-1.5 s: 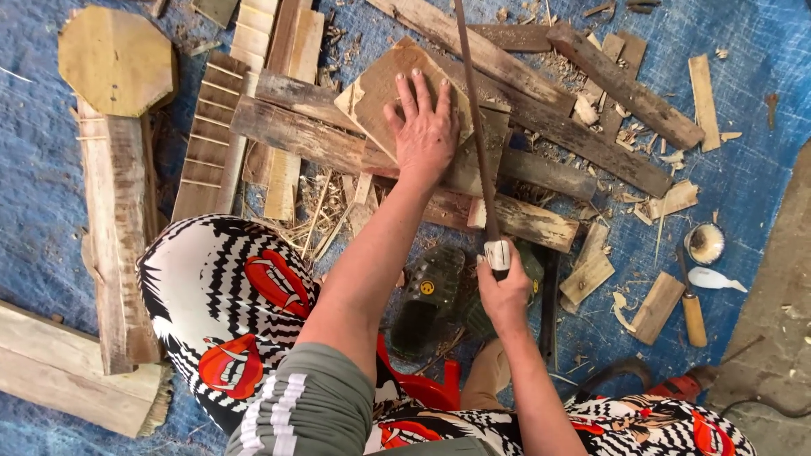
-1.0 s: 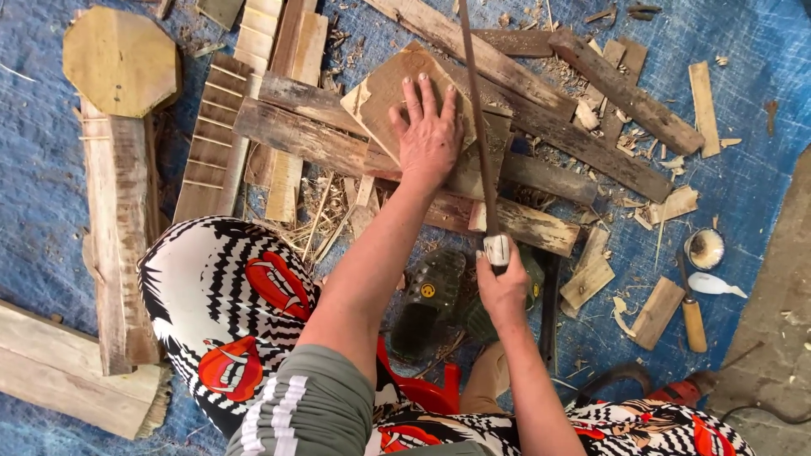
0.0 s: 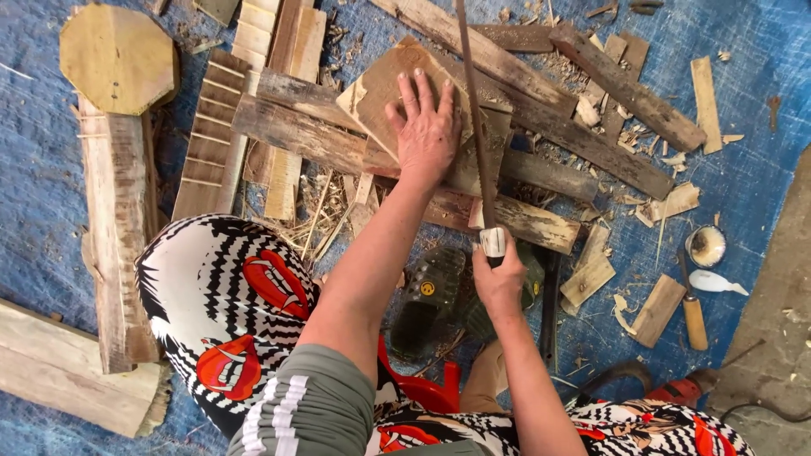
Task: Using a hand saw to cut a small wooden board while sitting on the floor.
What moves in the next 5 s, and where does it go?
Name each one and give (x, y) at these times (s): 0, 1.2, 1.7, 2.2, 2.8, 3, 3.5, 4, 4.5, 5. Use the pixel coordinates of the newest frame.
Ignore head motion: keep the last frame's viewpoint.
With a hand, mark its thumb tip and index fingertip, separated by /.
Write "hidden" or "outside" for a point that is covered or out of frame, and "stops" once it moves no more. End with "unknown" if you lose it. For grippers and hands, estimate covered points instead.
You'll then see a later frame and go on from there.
right hand: (479, 250)/(498, 229) (483, 261)/(501, 238) (485, 258)/(505, 236) (488, 265)/(507, 242) (486, 258)/(506, 234) (485, 248)/(504, 226) (484, 248)/(502, 224) (485, 251)/(502, 228) (487, 262)/(505, 239) (492, 261)/(511, 237)

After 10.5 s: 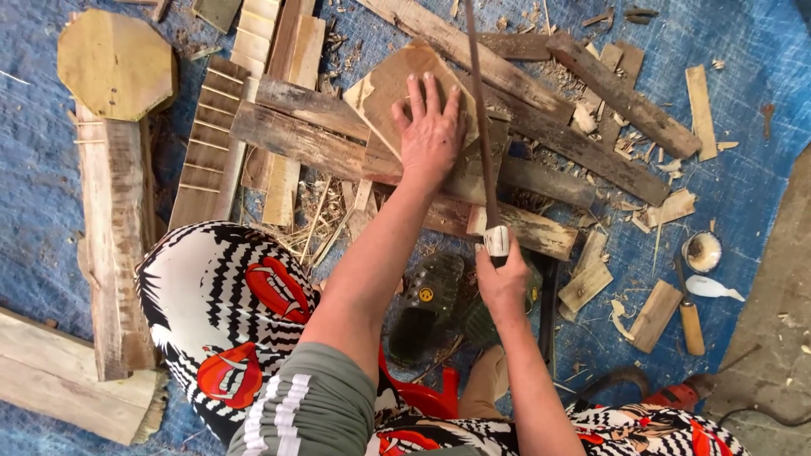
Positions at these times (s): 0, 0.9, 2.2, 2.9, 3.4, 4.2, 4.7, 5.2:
hand saw with white and black handle: (483, 123) (482, 133) (483, 119) (485, 146) (483, 134) (487, 136) (483, 113) (477, 110)
left hand: (468, 115)/(452, 86) (451, 123)/(449, 85) (460, 121)/(452, 86) (466, 118)/(453, 89) (460, 125)/(457, 91) stops
right hand: (483, 252)/(505, 231) (485, 260)/(505, 237) (484, 247)/(505, 224) (490, 274)/(509, 250) (485, 257)/(504, 239) (485, 260)/(506, 238) (482, 238)/(502, 216) (481, 234)/(500, 212)

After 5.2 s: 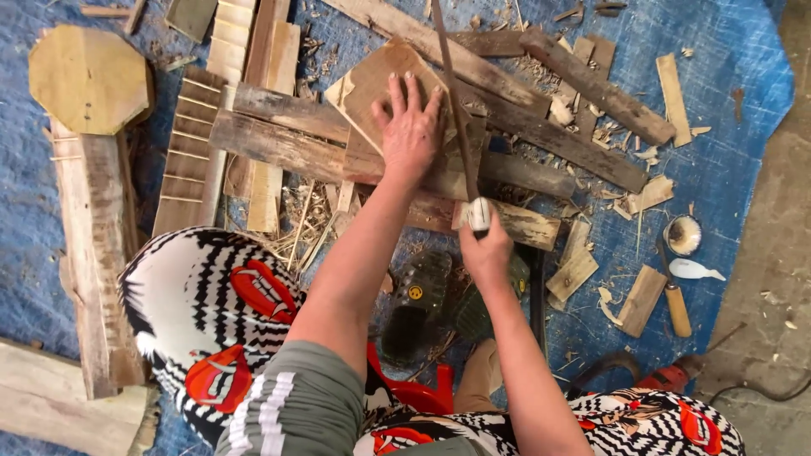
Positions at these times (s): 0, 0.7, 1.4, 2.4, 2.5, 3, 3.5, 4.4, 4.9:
hand saw with white and black handle: (456, 104) (452, 96) (500, 125) (502, 139) (502, 142) (502, 135) (507, 130) (494, 142) (513, 146)
square wooden board with cut corners: (392, 103) (371, 93) (457, 134) (443, 119) (439, 121) (432, 108) (435, 106) (425, 124) (421, 122)
left hand: (437, 118)/(437, 85) (429, 144)/(413, 107) (437, 257)/(439, 218) (455, 184)/(460, 118) (450, 185)/(454, 120) (455, 207)/(450, 159) (454, 207)/(455, 160) (469, 134)/(461, 102) (471, 133)/(454, 101)
right hand: (467, 226)/(485, 204) (471, 219)/(484, 197) (496, 238)/(514, 216) (484, 252)/(488, 250) (483, 252)/(487, 252) (481, 249)/(485, 254) (484, 251)/(488, 257) (484, 265)/(497, 252) (503, 263)/(529, 245)

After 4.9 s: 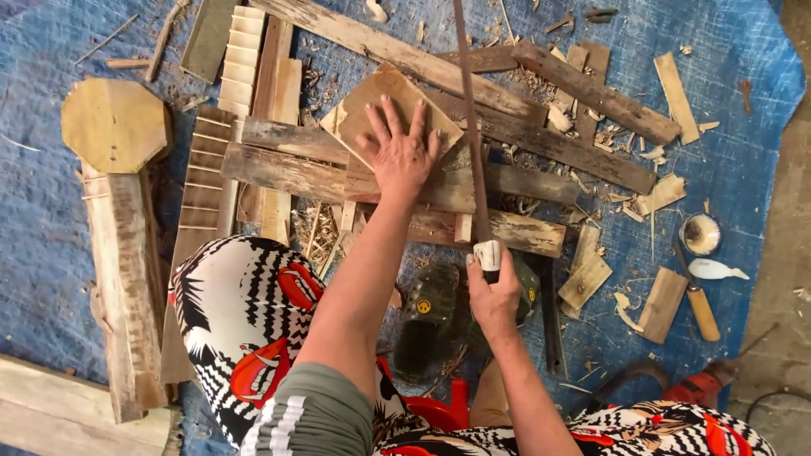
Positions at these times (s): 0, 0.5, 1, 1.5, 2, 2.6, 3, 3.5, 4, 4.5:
hand saw with white and black handle: (474, 139) (460, 146) (455, 143) (454, 132) (455, 129) (458, 138) (453, 127) (454, 129) (457, 133) (461, 149)
right hand: (472, 254)/(501, 237) (463, 266)/(491, 247) (460, 262)/(485, 243) (462, 251)/(487, 232) (463, 253)/(481, 231) (469, 264)/(487, 243) (464, 251)/(482, 229) (465, 255)/(481, 231) (466, 259)/(487, 235) (470, 272)/(488, 251)

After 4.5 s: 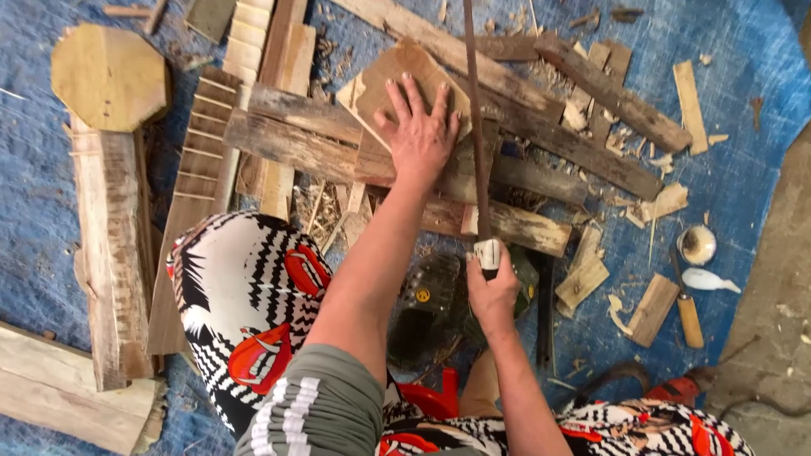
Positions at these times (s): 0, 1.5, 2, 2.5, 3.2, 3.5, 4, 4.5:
hand saw with white and black handle: (476, 136) (470, 106) (474, 115) (472, 113) (472, 95) (479, 120) (471, 101) (473, 101)
right hand: (474, 262)/(493, 242) (473, 229)/(491, 208) (472, 239)/(490, 219) (470, 239)/(488, 217) (472, 217)/(493, 195) (475, 241)/(488, 227) (472, 223)/(489, 201) (474, 227)/(490, 203)

